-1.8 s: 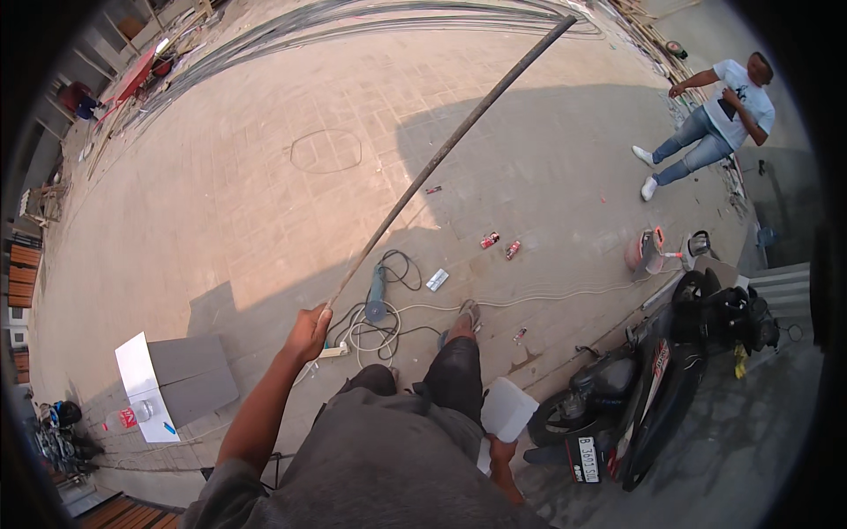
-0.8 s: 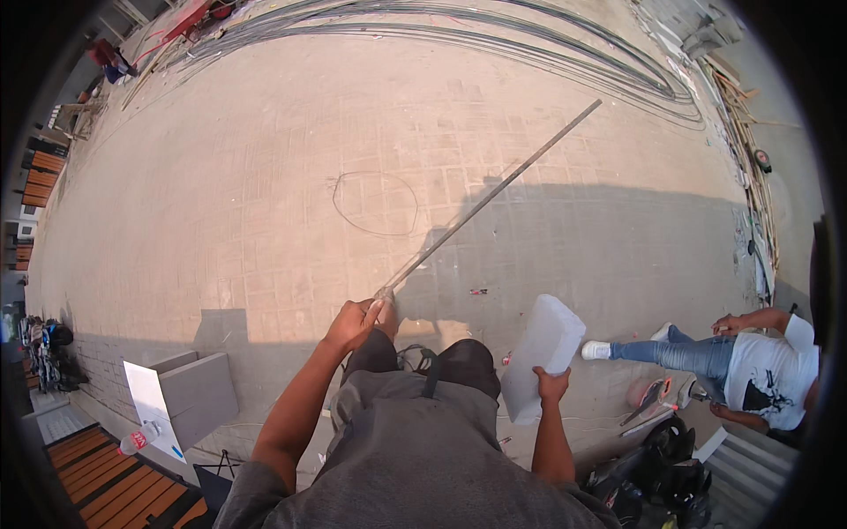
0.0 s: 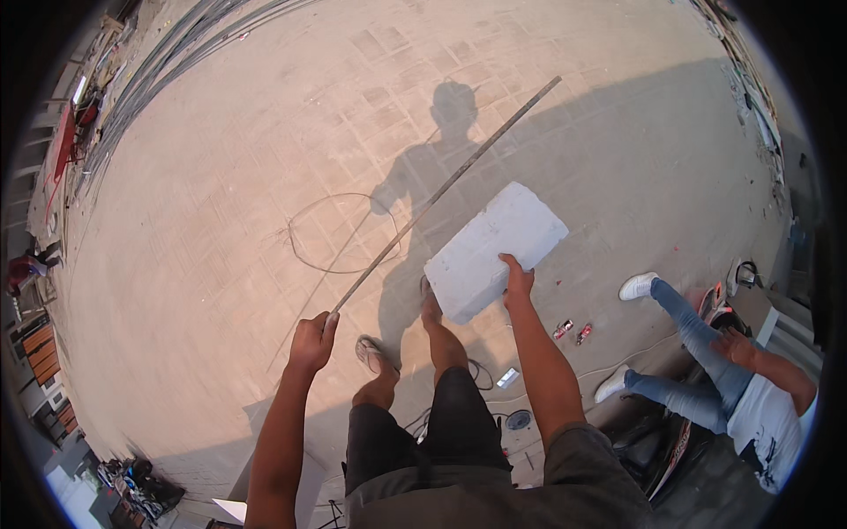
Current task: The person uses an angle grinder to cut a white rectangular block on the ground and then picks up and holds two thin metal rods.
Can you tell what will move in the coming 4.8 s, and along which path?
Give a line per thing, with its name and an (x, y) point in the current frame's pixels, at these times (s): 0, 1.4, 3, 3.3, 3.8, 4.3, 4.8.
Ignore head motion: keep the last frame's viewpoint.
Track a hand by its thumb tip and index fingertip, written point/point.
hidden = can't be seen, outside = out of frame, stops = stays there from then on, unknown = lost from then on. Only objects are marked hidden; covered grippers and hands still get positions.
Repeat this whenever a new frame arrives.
long thin metal rod: (426, 208) (317, 151) (247, 251) (247, 251) (247, 251) (247, 251) (212, 259)
white rectangular block: (492, 251) (314, 177) (314, 177) (303, 191) (300, 203) (263, 233) (236, 255)
teal angle grinder: (456, 399) (456, 399) (472, 342) (433, 294) (376, 228) (362, 235) (348, 242)
left hand: (336, 313)/(327, 330) (301, 223)/(291, 224) (310, 269)/(312, 265) (319, 247)/(317, 238) (312, 217)/(311, 207) (273, 260)/(275, 250) (216, 231)/(207, 228)
right hand: (502, 254)/(518, 250) (465, 289)/(472, 283) (446, 301)/(460, 286) (423, 277)/(435, 258) (370, 227)/(373, 209) (338, 221)/(338, 201) (357, 256)/(364, 233)

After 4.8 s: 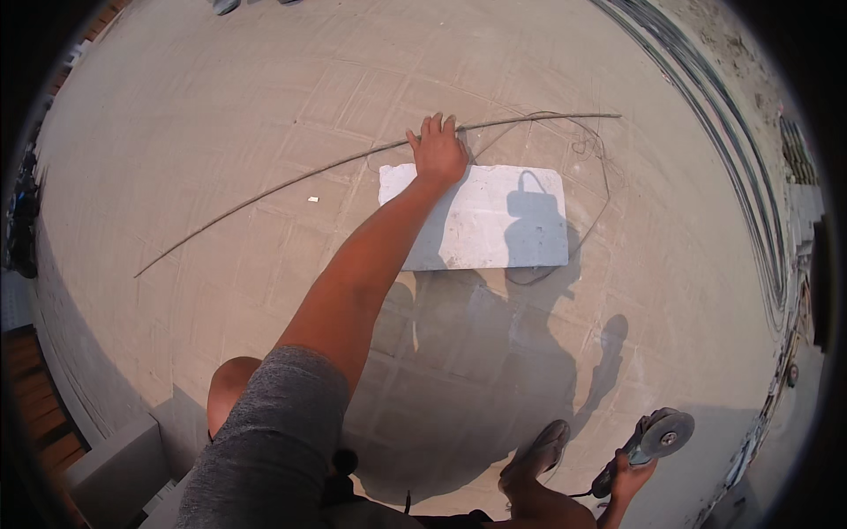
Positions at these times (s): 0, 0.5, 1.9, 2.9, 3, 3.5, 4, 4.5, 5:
long thin metal rod: (371, 151) (420, 145) (404, 209) (438, 210) stops
teal angle grinder: (643, 447) (611, 492) (587, 374) (576, 393) (575, 394) (595, 408) (530, 404) (551, 412) (544, 419)
left hand: (461, 143)/(453, 119) (456, 143)/(457, 136) (507, 242)/(513, 227) (510, 311)/(514, 310) (508, 314)/(513, 312) (543, 351)/(545, 347) (486, 141)/(489, 114) (329, 37)/(318, 29) (469, 237)/(493, 184)
right hand: (618, 457)/(644, 440) (580, 500)/(605, 489) (529, 396)/(534, 385) (521, 410)/(541, 395) (521, 410)/(541, 395) (565, 408)/(585, 393) (492, 423)/(511, 405) (515, 427)/(530, 422) (574, 416)/(592, 405)

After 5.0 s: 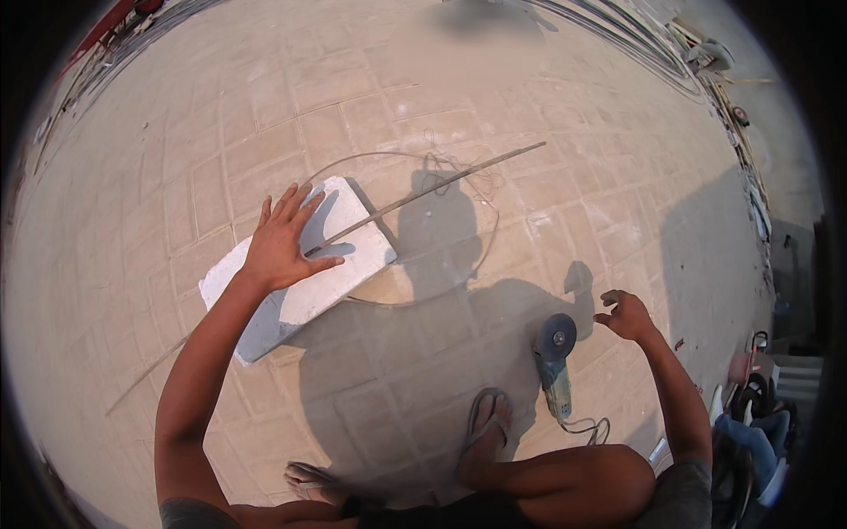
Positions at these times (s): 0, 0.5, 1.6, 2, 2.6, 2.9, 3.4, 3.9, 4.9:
long thin metal rod: (324, 243) (324, 243) (324, 243) (324, 243) (293, 268) (282, 278) (285, 272) (261, 288) (261, 288)
white rectangular block: (304, 271) (304, 271) (304, 271) (284, 276) (289, 282) stops
teal angle grinder: (553, 364) (553, 364) (553, 364) (553, 364) (553, 364) (553, 364) (553, 364) (548, 354) (616, 325)
thin wire loop: (400, 227) (399, 199) (623, 174) stops
left hand: (338, 261)/(320, 195) (373, 286)/(368, 226) (294, 263)/(265, 224) (278, 257)/(242, 241) (268, 292)/(263, 286) (234, 320)/(229, 315) (228, 327)/(224, 322) (239, 321)/(231, 305) (534, 382)/(523, 336)
right hand: (593, 324)/(602, 299) (464, 197)/(478, 183) (527, 230)/(533, 218) (461, 226)/(455, 229) (441, 180)/(431, 197) (387, 200)/(403, 219) (443, 362)/(444, 345) (527, 374)/(547, 354) (563, 300)/(548, 260)

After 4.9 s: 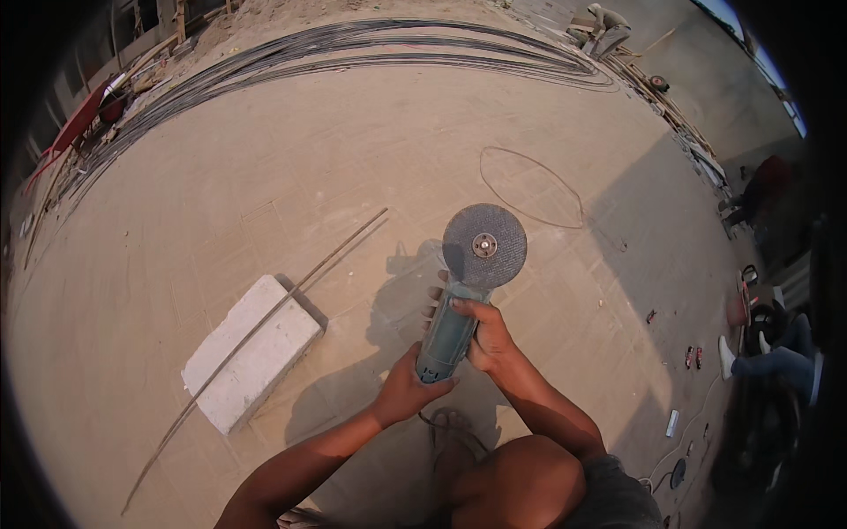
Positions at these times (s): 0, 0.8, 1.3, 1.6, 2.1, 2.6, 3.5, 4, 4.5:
teal angle grinder: (461, 302) (459, 313) (447, 326) (410, 304) (375, 305) (388, 307) (328, 304) (323, 295) (321, 297)
left hand: (457, 388)/(442, 353) (436, 405)/(442, 384) (446, 415)/(450, 404) (447, 395)/(444, 384) (415, 377)/(380, 363) (265, 309)/(246, 293) (272, 314)/(254, 296) stops
right hand: (449, 308)/(438, 282) (456, 313)/(449, 295) (452, 323)/(435, 304) (407, 327)/(403, 313) (354, 341)/(376, 317) (388, 358)/(394, 329) (339, 350)/(357, 321) (334, 340)/(352, 314) (330, 340)/(349, 316)

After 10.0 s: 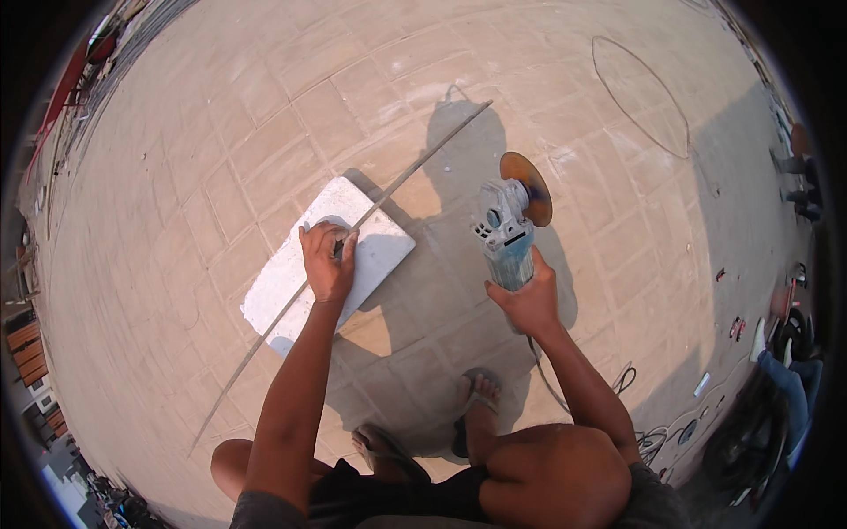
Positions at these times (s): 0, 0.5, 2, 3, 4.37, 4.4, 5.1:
long thin metal rod: (347, 238) (381, 193) (364, 233) stops
teal angle grinder: (510, 242) (536, 245) (419, 229) (414, 229) (408, 227) stops
left hand: (355, 235)/(346, 234) (383, 187)/(347, 162) (363, 237)/(358, 232) stops
right hand: (491, 281)/(509, 255) (514, 282)/(533, 258) (420, 274)/(441, 241) (416, 273)/(437, 241) stops

